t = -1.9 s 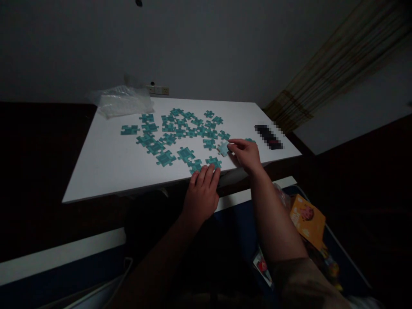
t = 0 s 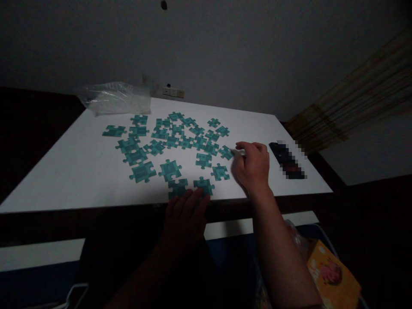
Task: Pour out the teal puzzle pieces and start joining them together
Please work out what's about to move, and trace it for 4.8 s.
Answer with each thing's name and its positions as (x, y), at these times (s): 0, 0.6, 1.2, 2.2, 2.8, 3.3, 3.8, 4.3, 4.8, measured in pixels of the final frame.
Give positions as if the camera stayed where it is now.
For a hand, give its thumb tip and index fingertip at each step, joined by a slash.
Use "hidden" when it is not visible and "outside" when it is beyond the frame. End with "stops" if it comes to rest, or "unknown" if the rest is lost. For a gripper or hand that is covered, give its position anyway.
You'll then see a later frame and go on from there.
teal puzzle piece: (227, 153) (227, 168) (229, 168) (229, 164) (227, 166) stops
teal puzzle piece: (171, 169) (171, 169) (171, 169) (171, 169) (171, 169) (171, 169) (169, 168) (175, 164) (179, 163)
left hand: (199, 210)/(208, 198) (199, 211)/(209, 196) (199, 210)/(208, 198) (199, 209)/(208, 200) (201, 211)/(210, 197) (200, 219)/(205, 197) stops
right hand: (238, 157)/(231, 145) (232, 161)/(228, 160) (232, 174)/(226, 162) (232, 168)/(230, 159) (233, 169)/(230, 163) (234, 167)/(231, 165) (171, 173)/(163, 165) (174, 158)/(180, 159) (181, 168)/(177, 163)

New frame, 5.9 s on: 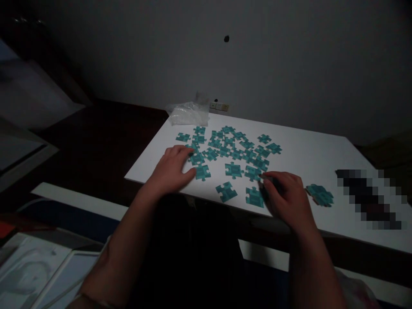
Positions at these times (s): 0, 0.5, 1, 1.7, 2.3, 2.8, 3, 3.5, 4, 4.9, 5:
teal puzzle piece: (192, 148) (189, 147) (187, 146) (185, 149) (181, 151) stops
teal puzzle piece: (197, 159) (197, 159) (197, 159) (197, 159) (197, 159) (197, 159) (200, 157) (193, 160) (187, 163) stops
left hand: (194, 169)/(196, 151) (190, 161)/(196, 153) (182, 157)/(184, 136) (183, 154)/(184, 137) (181, 157)/(182, 137) (186, 155)/(186, 136) (203, 159)/(202, 142) (206, 160)/(203, 149) (227, 170)/(225, 155) stops

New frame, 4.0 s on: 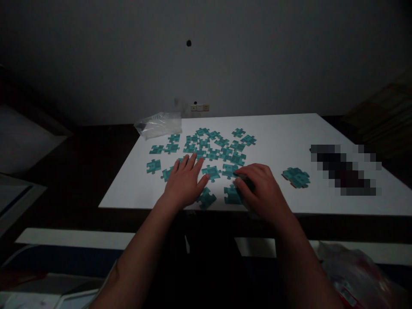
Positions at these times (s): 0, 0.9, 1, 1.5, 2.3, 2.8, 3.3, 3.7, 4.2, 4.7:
left hand: (207, 174)/(203, 159) (206, 175)/(204, 161) (206, 175)/(204, 161) (205, 175)/(203, 162) (203, 178)/(203, 164) (204, 177)/(203, 163) (202, 172)/(201, 164) (200, 171)/(200, 165) stops
right hand: (238, 179)/(232, 176) (238, 178)/(232, 175) (238, 178)/(233, 175) (237, 178)/(232, 175) (239, 181)/(233, 176) (237, 180)/(232, 176) (236, 178)/(232, 175) (238, 169)/(234, 167) (206, 157)/(215, 153) (223, 161)/(210, 155)

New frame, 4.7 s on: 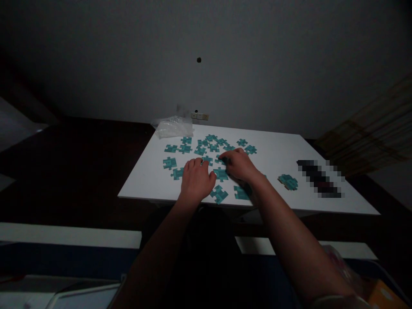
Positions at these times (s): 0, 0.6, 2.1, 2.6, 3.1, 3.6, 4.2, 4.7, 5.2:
teal puzzle piece: hidden (241, 164) hidden hidden (243, 167) (244, 168) (245, 163) (250, 162) (250, 163)
right hand: (229, 165)/(217, 158) (246, 159)/(238, 158) (237, 163)/(230, 156) (235, 160)/(234, 160) (255, 161)/(249, 157) (244, 173)/(245, 167) (243, 167)/(246, 163) (247, 163)/(249, 158) (255, 168)/(246, 155)

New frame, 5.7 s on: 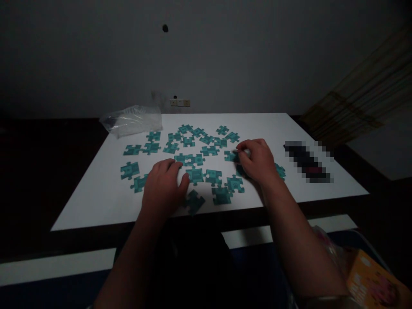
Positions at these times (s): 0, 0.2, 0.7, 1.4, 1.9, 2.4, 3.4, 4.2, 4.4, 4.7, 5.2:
teal puzzle piece: (235, 184) (235, 184) (235, 184) (235, 184) (235, 184) (235, 184) (230, 189) (223, 198) stops
teal puzzle piece: (221, 195) (221, 195) (221, 195) (221, 195) (221, 195) (221, 195) (212, 195) stops
teal puzzle piece: (231, 156) (231, 156) (231, 155) (231, 154) (231, 150) (232, 153) (253, 163) stops
left hand: (184, 173)/(183, 166) (184, 173)/(183, 166) (185, 173)/(183, 166) (185, 174)/(184, 167) (183, 180)/(189, 173) (215, 231)/(225, 203) (214, 226)/(222, 202) (216, 226)/(223, 206) (216, 224)/(223, 204) (217, 223)/(222, 202) (217, 222)/(222, 206)
right hand: (241, 153)/(234, 150) (240, 153)/(233, 151) (242, 152)/(234, 151) (226, 159)/(226, 151) (232, 152)/(230, 147) (236, 151)/(229, 145) (233, 185)/(224, 182) (228, 192)/(219, 193) (227, 193)/(220, 194) (228, 192)/(221, 193) (233, 190)/(221, 190)

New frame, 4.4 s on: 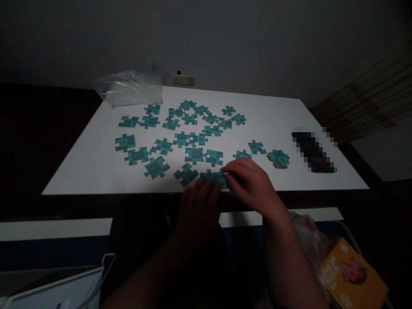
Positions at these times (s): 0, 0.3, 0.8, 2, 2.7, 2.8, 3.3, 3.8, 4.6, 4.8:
left hand: (211, 204)/(220, 186) (212, 203)/(220, 184) (212, 202)/(219, 187) (212, 205)/(221, 186) (197, 203)/(200, 179) (196, 203)/(200, 180) (197, 199)/(201, 184) (197, 200)/(202, 187) (193, 203)/(202, 186) (186, 205)/(196, 186)

